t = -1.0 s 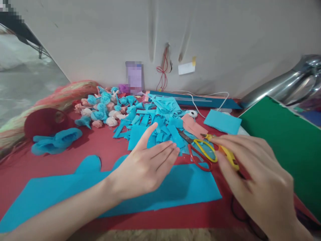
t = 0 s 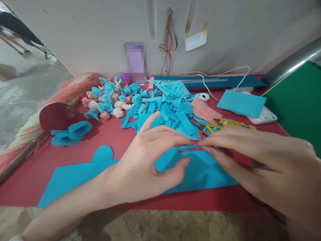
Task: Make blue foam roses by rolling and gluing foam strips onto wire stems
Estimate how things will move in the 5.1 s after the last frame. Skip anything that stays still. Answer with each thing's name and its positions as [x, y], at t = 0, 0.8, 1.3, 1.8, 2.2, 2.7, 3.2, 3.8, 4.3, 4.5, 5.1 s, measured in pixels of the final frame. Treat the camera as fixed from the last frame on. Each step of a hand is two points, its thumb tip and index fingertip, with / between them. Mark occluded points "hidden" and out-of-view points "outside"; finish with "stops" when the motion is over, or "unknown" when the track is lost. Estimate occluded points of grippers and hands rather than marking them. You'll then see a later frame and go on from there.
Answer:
blue foam strip on wire stem: [190, 148] [188, 153] [188, 152] [186, 148] [188, 150] [190, 151] [190, 151] [187, 146] [184, 141] stops
left hand: [185, 156]/[194, 152] [188, 157]/[194, 158] [189, 156]/[195, 157] [188, 156]/[190, 156] [192, 156]/[195, 157] [191, 155]/[200, 158] [193, 160]/[197, 157] [190, 154]/[191, 153] [188, 148]/[181, 150] [187, 147]/[182, 150] [188, 147]/[185, 148]
right hand: [213, 144]/[204, 150] [206, 154]/[203, 162] [207, 155]/[204, 165] [201, 158]/[199, 162] [198, 154]/[191, 149] [200, 157]/[196, 156] [201, 162]/[194, 158] [197, 160]/[193, 157] [189, 159]/[181, 165] [187, 161]/[180, 163] [186, 161]/[179, 169]

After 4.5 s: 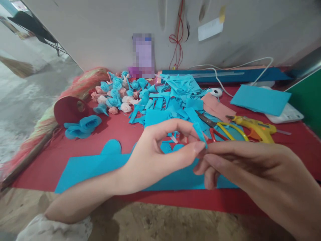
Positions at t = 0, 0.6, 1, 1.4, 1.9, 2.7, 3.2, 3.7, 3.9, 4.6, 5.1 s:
left hand: [205, 144]/[198, 147] [205, 144]/[202, 145] [205, 145]/[202, 146] [206, 147]/[202, 148] [206, 145]/[200, 150] [202, 145]/[199, 149] [204, 146]/[198, 149] [203, 147]/[198, 153] stops
right hand: [204, 158]/[199, 161] [203, 159]/[197, 167] [203, 159]/[199, 169] [201, 158]/[199, 168] [200, 158]/[195, 168] [199, 160]/[193, 159] [205, 158]/[198, 167] [201, 160]/[195, 170] [203, 160]/[196, 169] [203, 161]/[195, 172] [201, 163]/[195, 175]

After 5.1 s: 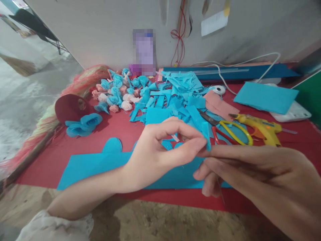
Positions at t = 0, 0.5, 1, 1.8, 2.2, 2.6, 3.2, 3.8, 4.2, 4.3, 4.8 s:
left hand: [207, 141]/[202, 154] [207, 141]/[200, 157] [196, 130]/[199, 157] [207, 138]/[201, 146] [207, 140]/[202, 148] [208, 145]/[203, 146] [208, 146]/[200, 148] [208, 145]/[199, 149] [206, 142]/[197, 148] [206, 142]/[197, 147] [209, 142]/[198, 152]
right hand: [205, 163]/[198, 176] [202, 160]/[195, 170] [202, 165]/[198, 169] [207, 166]/[207, 162] [210, 168]/[209, 161] [205, 163]/[203, 158] [203, 166]/[203, 173] [202, 166]/[200, 165] [201, 168]/[201, 174] [199, 168]/[199, 169] [207, 164]/[204, 169]

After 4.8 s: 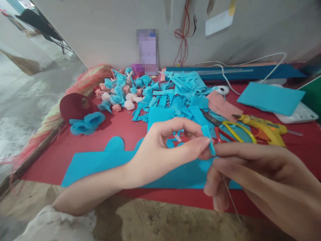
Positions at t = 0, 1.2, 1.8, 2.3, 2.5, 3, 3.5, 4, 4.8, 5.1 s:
blue foam strip on wire stem: [209, 141] [210, 140] [210, 139] [209, 138] [210, 138] [212, 138] [213, 137] stops
left hand: [214, 141]/[204, 151] [221, 150]/[206, 150] [216, 150]/[205, 149] [214, 150]/[203, 149] [215, 152]/[205, 150] [221, 152]/[206, 150] [228, 152]/[208, 149] [226, 148]/[209, 147] [216, 145]/[213, 150] [214, 145]/[213, 135]
right hand: [212, 163]/[210, 168] [206, 160]/[208, 179] [208, 159]/[206, 176] [208, 160]/[203, 175] [209, 162]/[201, 165] [208, 163]/[202, 157] [211, 162]/[205, 154] [212, 160]/[207, 153] [213, 162]/[209, 156] [214, 160]/[213, 152]

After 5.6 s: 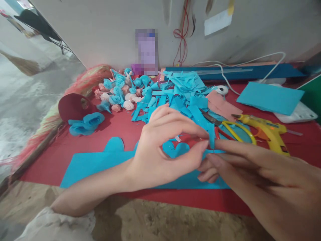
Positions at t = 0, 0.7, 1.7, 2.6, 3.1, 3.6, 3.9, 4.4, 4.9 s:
left hand: [205, 139]/[208, 147] [200, 133]/[205, 144] [199, 138]/[203, 139] [200, 139]/[197, 143] [200, 139]/[204, 141] [202, 147]/[203, 155] [203, 137]/[208, 144] [208, 139]/[212, 142] [211, 145]/[216, 151]
right hand: [211, 157]/[211, 150] [211, 160]/[208, 157] [207, 150]/[210, 165] [208, 151]/[205, 148] [210, 150]/[204, 147] [208, 150]/[207, 148] [209, 153]/[211, 179] [210, 150]/[209, 158] [213, 147]/[211, 148]

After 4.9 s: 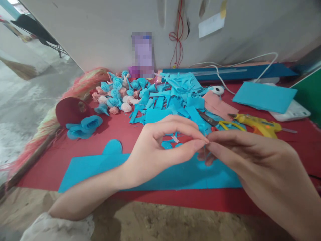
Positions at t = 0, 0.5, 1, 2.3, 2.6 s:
right hand: [207, 148]/[205, 148] [207, 147]/[206, 149] [211, 141]/[208, 144] [208, 149]/[205, 150] [206, 149]/[204, 150]

